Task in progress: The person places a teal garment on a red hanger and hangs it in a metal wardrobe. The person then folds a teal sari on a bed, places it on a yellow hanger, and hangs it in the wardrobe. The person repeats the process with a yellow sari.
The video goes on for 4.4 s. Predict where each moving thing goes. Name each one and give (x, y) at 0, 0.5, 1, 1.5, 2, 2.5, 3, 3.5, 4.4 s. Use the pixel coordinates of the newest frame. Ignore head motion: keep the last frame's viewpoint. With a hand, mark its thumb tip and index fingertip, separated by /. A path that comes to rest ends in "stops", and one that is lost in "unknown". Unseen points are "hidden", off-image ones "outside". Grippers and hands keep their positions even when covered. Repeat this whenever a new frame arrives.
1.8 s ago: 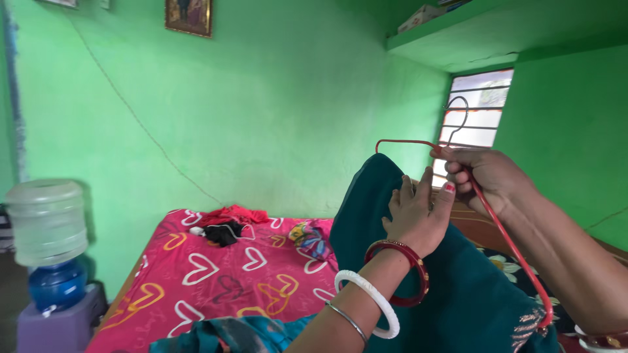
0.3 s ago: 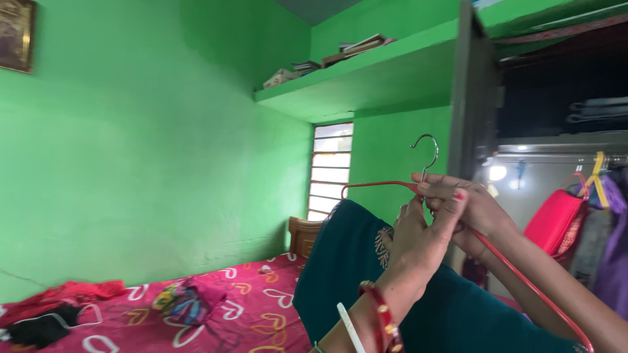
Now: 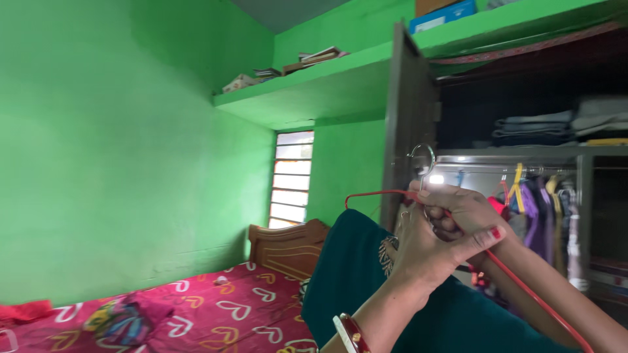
red hanger: (424, 201) (564, 208) outside (570, 231) (534, 225) (521, 206) (508, 200) (495, 188) (500, 179)
dark teal embroidered garment: (412, 294) (567, 306) outside (547, 286) (510, 273) (510, 245) (498, 225) (484, 209) (486, 206)
left hand: (501, 232)/(468, 214) outside/(604, 215) outside (596, 216)/(591, 231) (538, 221)/(534, 223) (539, 215)/(543, 230) (542, 239)/(523, 232) (502, 216)/(502, 204) (497, 202)/(503, 184)
right hand: (426, 190)/(416, 191) (578, 201)/(554, 196) outside/(618, 243) (583, 236)/(559, 225) (529, 219)/(523, 216) (516, 202)/(510, 196) (504, 186)/(501, 183) (494, 181)/(492, 176) (502, 173)/(506, 158)

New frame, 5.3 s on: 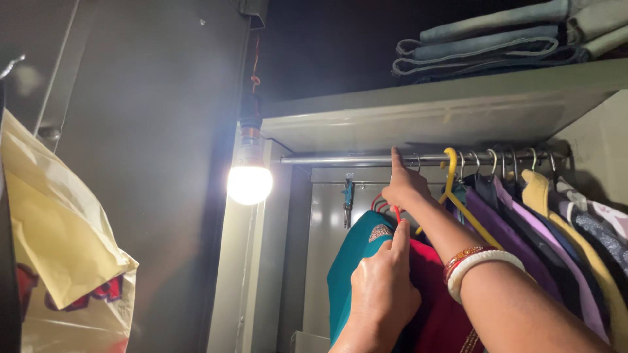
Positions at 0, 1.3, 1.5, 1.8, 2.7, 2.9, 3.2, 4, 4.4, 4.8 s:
red hanger: (394, 206) (422, 216) (428, 223) (415, 227) (390, 235) (386, 237) (397, 212) (397, 212) hidden hidden
dark teal embroidered garment: (361, 260) (387, 276) (396, 287) (386, 294) (351, 318) (346, 326) (348, 338) hidden hidden hidden
left hand: (400, 283)/(399, 222) (394, 331)/(399, 280) (389, 327)/(400, 287) (374, 334)/(393, 300) outside/(361, 317) outside/(357, 319) outside unknown
right hand: (395, 195)/(398, 149) (417, 218)/(418, 203) (419, 213)/(418, 207) (415, 218)/(416, 211) (383, 246)/(389, 217) (376, 247)/(390, 213) (386, 248)/(393, 215) unknown

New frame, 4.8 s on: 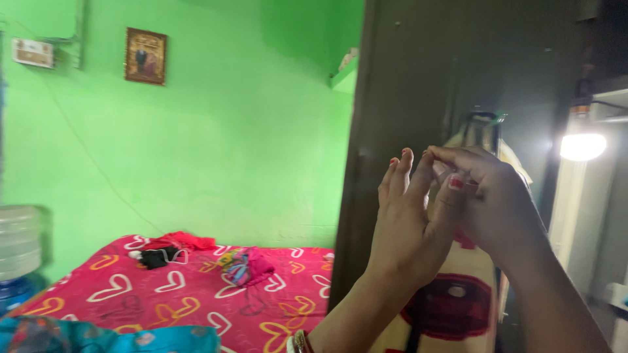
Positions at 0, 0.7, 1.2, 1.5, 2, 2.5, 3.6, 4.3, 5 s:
yellow plastic hanger: hidden hidden hidden hidden hidden (274, 330) outside outside outside
left hand: (456, 186)/(424, 153) (240, 188)/(245, 164) (187, 208)/(199, 197) (166, 224)/(182, 220) (182, 274)/(191, 269) (230, 299)/(238, 300) outside outside (290, 345)/(290, 340)
right hand: (436, 174)/(434, 150) (246, 178)/(249, 162) (200, 213)/(202, 198) (177, 233)/(184, 220) (185, 280)/(190, 272) (236, 310)/(238, 300) outside outside outside

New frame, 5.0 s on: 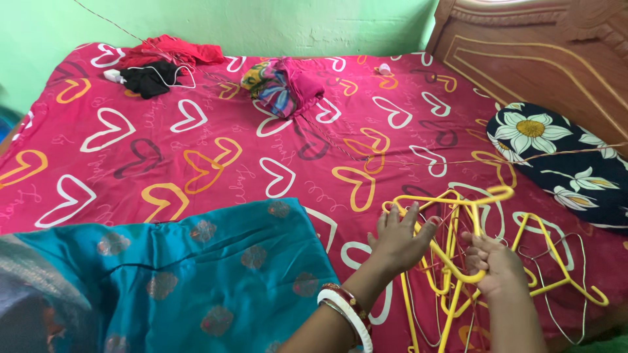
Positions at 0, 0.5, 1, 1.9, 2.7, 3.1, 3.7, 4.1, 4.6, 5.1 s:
yellow plastic hanger: (459, 224) (422, 195) (382, 181) (263, 201) (171, 290) (174, 302) (120, 340) (149, 319) outside (154, 329)
teal sari with round motifs: (162, 284) (162, 284) (162, 284) (162, 284) (141, 326) (154, 330) outside outside outside outside
left hand: (437, 223)/(414, 202) (403, 196)/(366, 172) (369, 182)/(314, 147) (267, 169)/(269, 193) (169, 245)/(174, 249) (168, 264)/(156, 261) (132, 300)/(118, 294) (175, 313)/(181, 274) (178, 324)/(163, 294) (138, 322)/(127, 288)
right hand: (475, 236)/(468, 235) (448, 223)/(437, 224) (435, 215)/(419, 197) (328, 163)/(331, 146) (321, 242)/(332, 220) (313, 239)/(321, 230) (175, 289)/(182, 263) (196, 272)/(189, 281) outside/(125, 314) (161, 309)/(169, 273)

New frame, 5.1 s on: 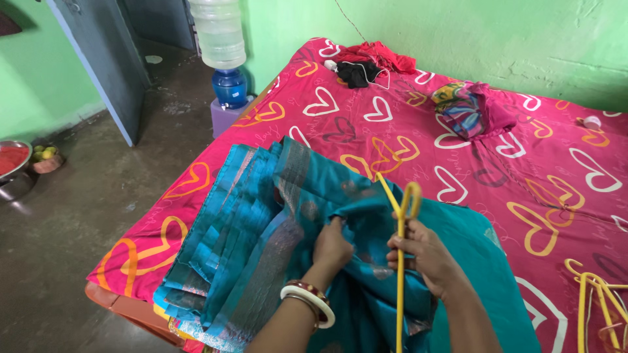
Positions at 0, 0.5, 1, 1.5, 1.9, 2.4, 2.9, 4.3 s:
yellow plastic hanger: (401, 245) (459, 266) (465, 255) (458, 244) (458, 250) (446, 266) stops
left hand: (345, 242)/(343, 216) (333, 242)/(337, 217) (352, 242)/(333, 213) (354, 251)/(323, 204) (353, 252)/(318, 203) (353, 252)/(318, 201) (355, 255)/(321, 203) (347, 247)/(333, 205)
right hand: (394, 237)/(394, 217) (465, 263)/(458, 267) (466, 257)/(482, 272) (455, 239)/(467, 250) (442, 256)/(466, 268) (412, 228)/(437, 209) (361, 239)/(381, 216) (367, 252)/(382, 236)

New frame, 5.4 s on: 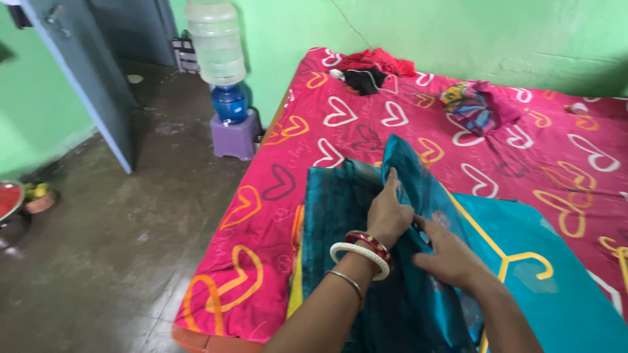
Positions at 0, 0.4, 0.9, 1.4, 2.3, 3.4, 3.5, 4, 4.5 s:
yellow plastic hanger: (498, 259) (498, 259) (498, 259) (498, 259) (463, 265) (495, 276) (495, 271) (490, 269) (514, 248)
teal sari with round motifs: (392, 250) (382, 250) (383, 250) (373, 246) (377, 251) stops
left hand: (403, 210)/(388, 167) (360, 207)/(345, 166) (369, 210)/(356, 169) (409, 214)/(378, 198) (410, 238)/(384, 205) stops
right hand: (414, 258)/(410, 213) (371, 254)/(363, 219) (367, 244)/(381, 214) (361, 253)/(372, 225) (456, 265)/(474, 255) (494, 280)/(501, 302) (495, 273)/(492, 290) (496, 271)/(495, 278) (526, 245)/(522, 243)

